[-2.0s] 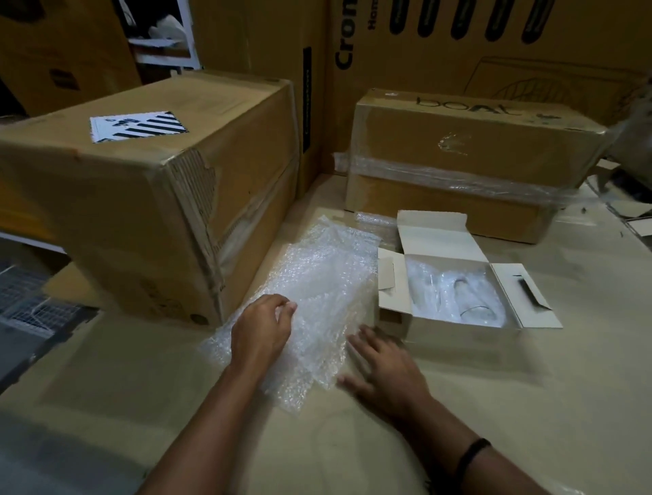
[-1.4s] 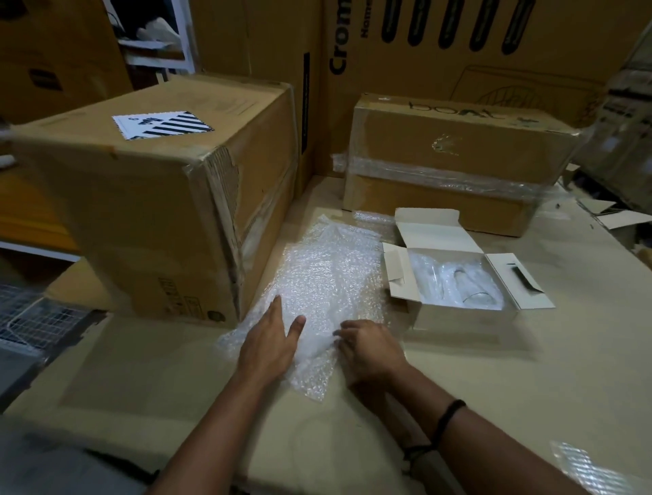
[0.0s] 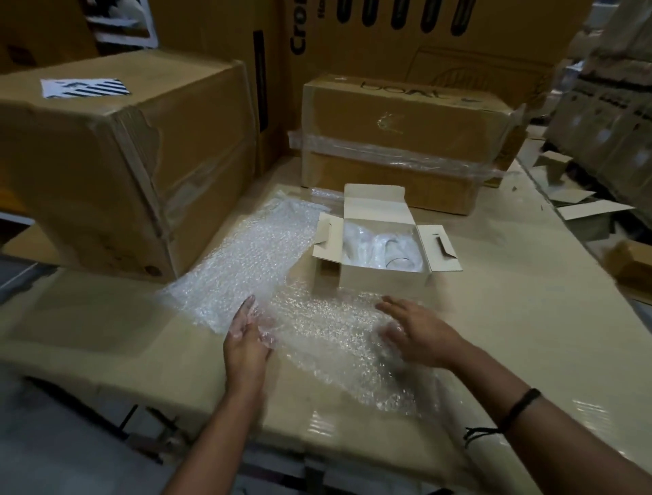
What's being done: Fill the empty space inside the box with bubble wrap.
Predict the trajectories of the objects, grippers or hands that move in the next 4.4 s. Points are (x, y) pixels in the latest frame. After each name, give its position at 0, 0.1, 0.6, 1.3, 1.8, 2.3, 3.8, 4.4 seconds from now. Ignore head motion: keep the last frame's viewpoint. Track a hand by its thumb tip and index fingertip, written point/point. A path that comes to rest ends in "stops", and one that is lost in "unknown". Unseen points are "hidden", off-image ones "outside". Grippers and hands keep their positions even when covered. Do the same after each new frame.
bubble wrap sheet: (336, 345) (340, 347) (383, 347) (407, 351) (323, 325) (296, 295) (356, 293) (361, 232)
left hand: (253, 321)/(256, 296) (255, 318)/(255, 292) (397, 394)/(401, 337) (385, 361)/(363, 370) (293, 304)/(304, 301) (250, 254)/(249, 252) (312, 269)/(315, 260) (329, 204)/(345, 201)
right hand: (383, 327)/(377, 300) (364, 350)/(369, 313) (361, 299)/(365, 270) (414, 312)/(435, 274) (364, 285)/(363, 235) (354, 249)/(354, 272) (391, 309)/(392, 281) (400, 257)/(379, 245)

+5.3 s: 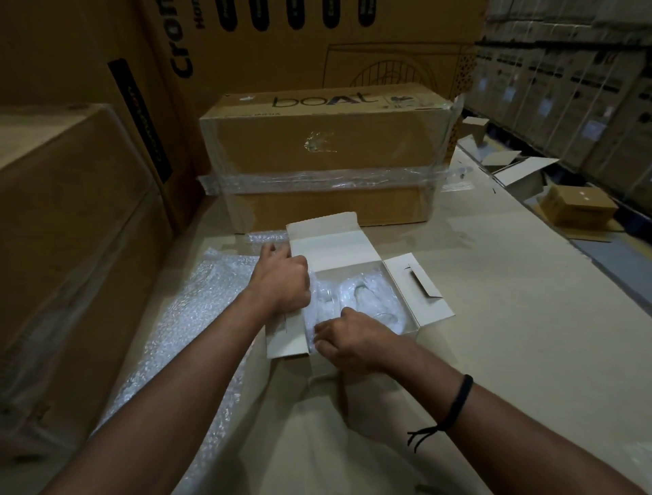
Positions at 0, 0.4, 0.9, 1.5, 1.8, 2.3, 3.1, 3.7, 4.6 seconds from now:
left hand: (308, 283)/(306, 279) (303, 288)/(301, 273) (309, 302)/(307, 287) (308, 301)/(305, 296) (307, 307)/(313, 289) (311, 286)/(317, 285) (315, 333)/(314, 283) (320, 345)/(311, 278) (330, 342)/(310, 306)
right hand: (318, 337)/(331, 352) (314, 339)/(320, 348) (327, 348)/(322, 337) (328, 347)/(322, 329) (315, 356)/(344, 353) (294, 339)/(307, 340) (321, 338)/(327, 334) (337, 338)/(347, 345) (359, 331)/(344, 335)

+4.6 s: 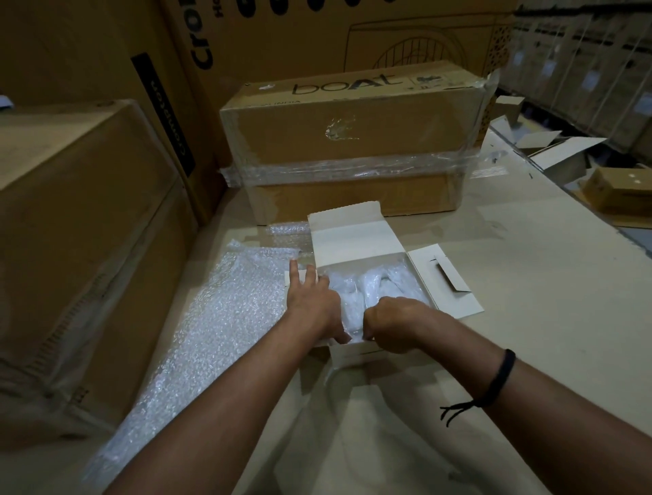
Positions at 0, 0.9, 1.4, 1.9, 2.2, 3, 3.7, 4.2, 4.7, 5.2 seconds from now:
bubble wrap sheet: (219, 325) (219, 325) (219, 325) (219, 325) (204, 375) (188, 483) outside (353, 484) outside outside
left hand: (353, 336)/(332, 299) (333, 270)/(338, 258) (336, 274)/(340, 261) (273, 301)/(280, 295) (224, 400)/(217, 384) (235, 462)/(242, 432) (330, 438)/(311, 396) (223, 408)/(215, 397) (367, 482)/(377, 471) (402, 476)/(385, 441)
right hand: (382, 326)/(367, 330) (329, 371)/(341, 347) (346, 352)/(362, 354) (344, 349)/(362, 361) (339, 369)/(351, 335) (268, 425)/(270, 450) (427, 450)/(405, 395) (382, 443)/(371, 391) (358, 395)/(373, 367) (497, 411)/(486, 359)

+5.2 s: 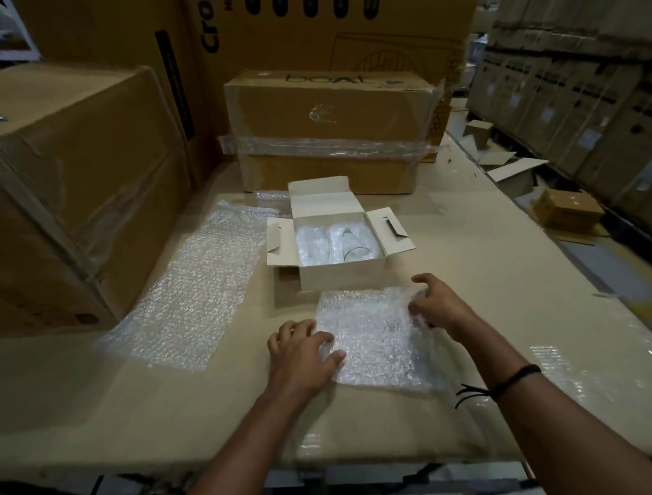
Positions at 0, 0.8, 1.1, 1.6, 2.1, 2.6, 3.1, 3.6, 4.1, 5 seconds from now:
bubble wrap sheet: (375, 338) (338, 336) (329, 333) (307, 331) (317, 301) (340, 240) (333, 240) (335, 246) (339, 244) (340, 250)
left hand: (342, 346)/(333, 331) (283, 317)/(279, 323) (279, 315)/(289, 313) (269, 311)/(262, 302) (259, 265)/(257, 286) (283, 226)/(280, 220) (294, 227)/(296, 218) (299, 246)/(303, 236) (298, 245)/(306, 234) (307, 257)/(305, 223)
right hand: (414, 310)/(412, 281) (386, 358)/(381, 304) (359, 330)/(358, 277) (341, 312)/(347, 307) (365, 291)/(375, 268) (375, 206)/(386, 193) (360, 219)/(358, 209) (367, 243)/(358, 234) (361, 215)/(357, 207) (365, 227)/(362, 227)

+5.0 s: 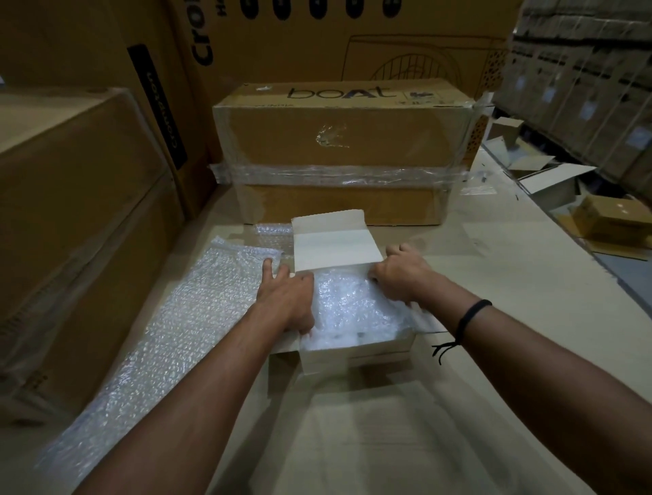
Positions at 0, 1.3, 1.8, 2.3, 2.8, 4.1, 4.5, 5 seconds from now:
bubble wrap sheet: (175, 335) (175, 335) (175, 335) (175, 335) (175, 335) (175, 335) (175, 335) (199, 343)
left hand: (311, 326)/(310, 278) (315, 338)/(311, 274) (316, 339)/(310, 273) (323, 343)/(312, 274) (324, 341)/(309, 283) (312, 353)/(318, 351) (228, 374)/(243, 348) (164, 423)/(165, 421)
right hand: (385, 281)/(381, 279) (399, 321)/(395, 324) (398, 309)/(396, 299) (387, 338)/(364, 273) (345, 324)/(335, 273) (374, 332)/(363, 329) (330, 363)/(328, 347) (255, 433)/(271, 434)

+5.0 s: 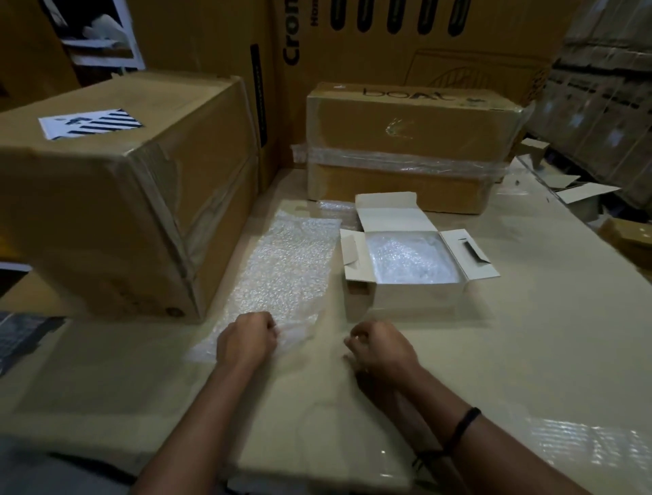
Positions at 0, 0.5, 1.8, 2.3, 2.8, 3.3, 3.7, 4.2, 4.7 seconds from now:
bubble wrap sheet: (280, 284) (301, 311) (418, 354) (386, 353) (361, 347) (362, 353) (378, 352) (394, 336) (412, 281)
left hand: (273, 324)/(272, 325) (321, 353)/(317, 361) (351, 347)/(330, 318) (323, 344)/(314, 327) (322, 371)/(297, 330) (324, 368)/(321, 340) (350, 362)/(343, 330) (395, 268)/(393, 269) (386, 220)/(388, 229)
right hand: (345, 336)/(353, 343) (348, 349)/(346, 349) (568, 331)/(551, 312) (412, 312)/(418, 286) (314, 298)/(327, 309) (401, 348)/(429, 333) (416, 337)/(418, 327) (441, 293)/(433, 272) (460, 234)/(460, 236)

